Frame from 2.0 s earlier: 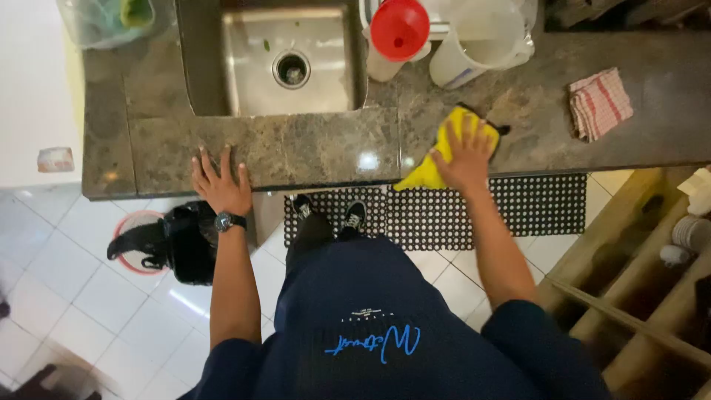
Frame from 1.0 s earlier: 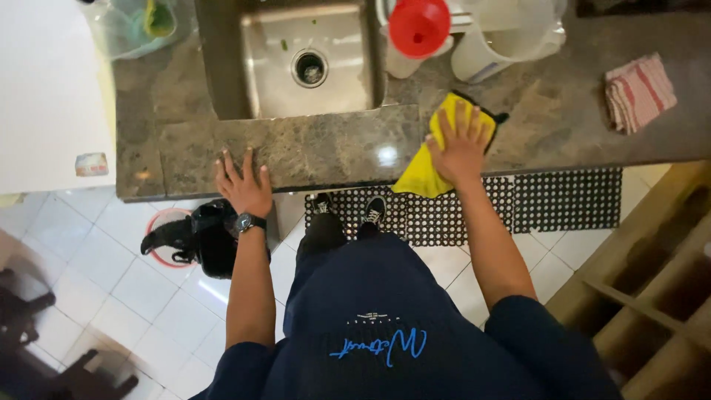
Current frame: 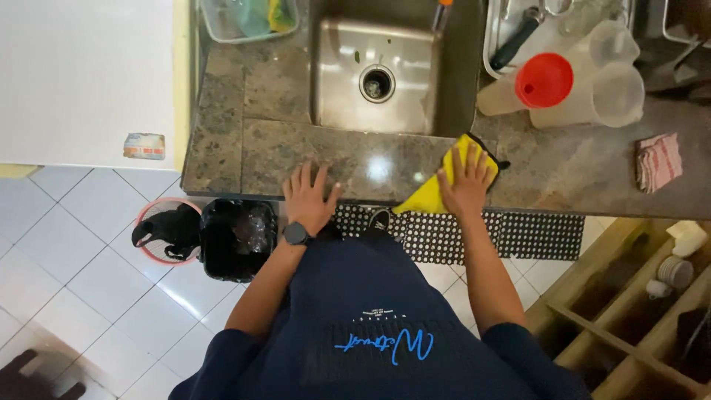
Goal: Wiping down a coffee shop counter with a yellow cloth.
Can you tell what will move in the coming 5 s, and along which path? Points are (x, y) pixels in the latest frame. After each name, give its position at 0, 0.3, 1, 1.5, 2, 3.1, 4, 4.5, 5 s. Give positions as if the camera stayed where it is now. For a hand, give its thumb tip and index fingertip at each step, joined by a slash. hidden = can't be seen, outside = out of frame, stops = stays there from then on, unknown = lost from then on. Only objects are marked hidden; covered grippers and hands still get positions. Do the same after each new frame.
yellow cloth with black trim: (458, 176) (422, 165) (406, 176) (328, 164) (307, 170) (279, 138) (272, 140) (267, 136) (283, 153)
left hand: (339, 185)/(326, 164) (308, 173)/(294, 151) (304, 174)/(289, 153) (303, 181)/(286, 156) (326, 177)/(306, 152) (307, 134)/(293, 101) (303, 144)/(294, 108) (296, 117)/(278, 87) (313, 148)/(300, 119)
right hand: (440, 172)/(454, 146) (390, 170)/(414, 140) (386, 186)/(392, 159) (300, 188)/(301, 152) (372, 155)/(379, 133) (441, 167)/(473, 151) (441, 165)/(475, 150) (444, 167)/(476, 152) (423, 174)/(440, 155)

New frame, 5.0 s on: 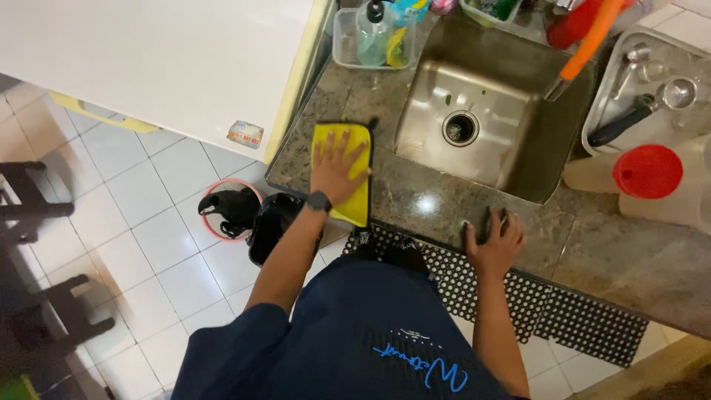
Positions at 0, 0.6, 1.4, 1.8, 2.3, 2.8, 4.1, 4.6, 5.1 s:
yellow cloth with black trim: (341, 170) (341, 177) (318, 178) (331, 134) (307, 164) (332, 141) (382, 175) (411, 188) (403, 195)
left hand: (369, 172)/(365, 143) (367, 182)/(367, 153) (344, 184)/(340, 156) (359, 126)/(354, 95) (334, 167)/(329, 138) (362, 131)/(356, 100) (405, 195)/(410, 164) (419, 222)/(432, 197) (380, 197)/(377, 195)
right hand: (470, 224)/(492, 210) (469, 228)/(485, 211) (468, 223)/(483, 211) (470, 218)/(484, 205) (469, 221)/(483, 208) (468, 221)/(484, 206) (474, 217)/(491, 204) (475, 210)/(494, 201) (419, 194)/(427, 185)

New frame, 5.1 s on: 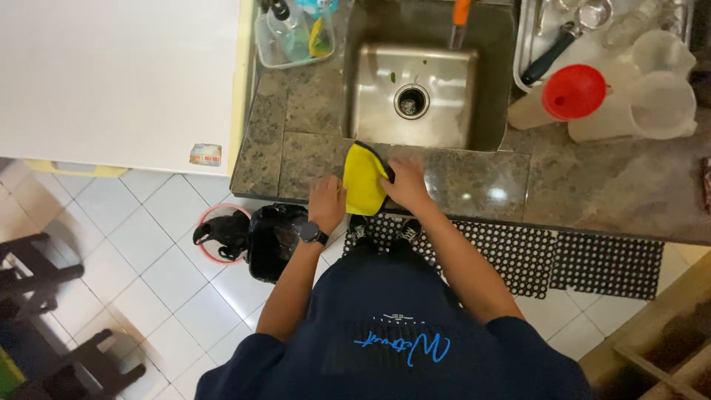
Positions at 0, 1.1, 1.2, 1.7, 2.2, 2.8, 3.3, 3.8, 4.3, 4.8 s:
yellow cloth with black trim: (364, 180) (424, 211) (424, 206) (436, 182) (529, 193) (549, 199) (510, 191) (513, 192) (510, 182) (551, 207)
left hand: (342, 187)/(339, 186) (364, 211)/(365, 206) (362, 198)/(363, 190) (383, 183)/(377, 162) (390, 182)/(372, 159) (390, 183)/(371, 162) (390, 180)/(374, 161) stops
right hand: (378, 176)/(386, 166) (480, 222)/(481, 213) (484, 212)/(483, 199) (409, 188)/(419, 161) (512, 199)/(535, 176) (509, 202)/(537, 188) (481, 200)/(490, 183) (482, 204)/(490, 181) (479, 181)/(507, 164) (533, 190)/(560, 188)

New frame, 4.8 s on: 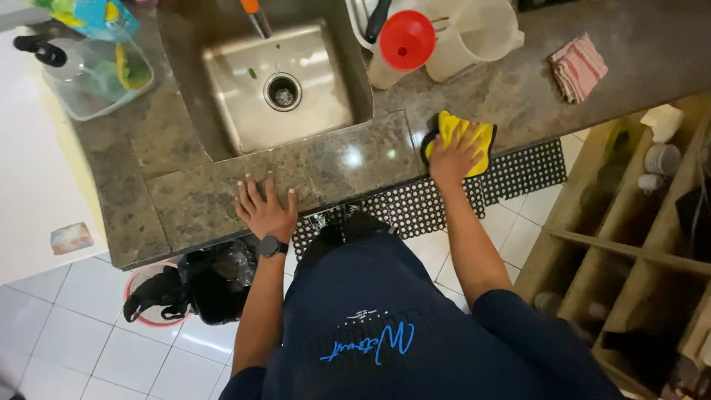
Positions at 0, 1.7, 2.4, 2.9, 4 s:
yellow cloth with black trim: (460, 144) (439, 126) (437, 132) (458, 122) (433, 79)
small jug with red funnel: (403, 47) (337, 156) (284, 165) stops
large translucent measuring jug: (474, 37) (474, 37) (474, 37) (474, 37) (351, 165)
left hand: (291, 186)/(270, 179) (298, 151)/(318, 140) (337, 209)/(311, 210) (457, 97)/(423, 49) (309, 169)/(336, 157)
right hand: (438, 135)/(460, 123) (415, 146)/(419, 117) (420, 157)/(417, 123) (433, 140)/(444, 109) (404, 88)/(422, 59)

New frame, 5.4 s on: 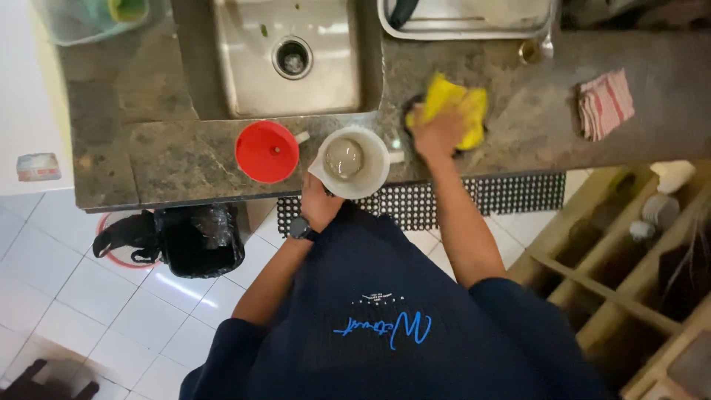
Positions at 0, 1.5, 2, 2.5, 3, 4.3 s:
yellow cloth with black trim: (450, 114) (474, 94) (467, 97) (505, 118) (474, 109) (446, 134)
large translucent measuring jug: (352, 162) (374, 158) stops
left hand: (352, 179)/(317, 153) (341, 179)/(345, 182) (341, 179)/(341, 185) (421, 197)/(429, 211) (571, 356)/(583, 327) (368, 181)/(373, 195)
right hand: (413, 101)/(453, 92) (442, 119)/(456, 83) (436, 114)/(448, 82) (468, 125)/(485, 100) (447, 128)/(458, 94) (421, 163)/(423, 128)

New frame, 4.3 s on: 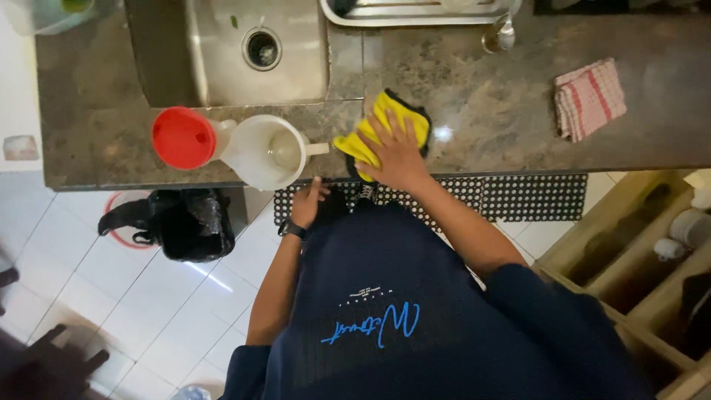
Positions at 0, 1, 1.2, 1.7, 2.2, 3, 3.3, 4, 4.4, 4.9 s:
yellow cloth with black trim: (386, 133) (357, 78) (382, 68) (423, 54) (433, 54) (380, 113) (378, 122) (424, 163) (413, 118) (436, 122)
left hand: (316, 179)/(327, 193) (318, 182)/(324, 198) (317, 182)/(324, 197) (317, 184)/(320, 199) (314, 184)/(321, 198) (366, 196)/(360, 201) (373, 144)/(363, 112) (381, 150)/(383, 133) (357, 194)/(356, 187) (304, 187)/(302, 190)
right hand: (358, 163)/(361, 127) (332, 97)/(340, 71) (354, 82)/(366, 58) (415, 57)/(419, 24) (416, 69)/(431, 33) (404, 102)/(423, 87) (399, 131)/(405, 114) (460, 128)/(483, 119) (389, 114)/(436, 82) (397, 140)/(420, 99)

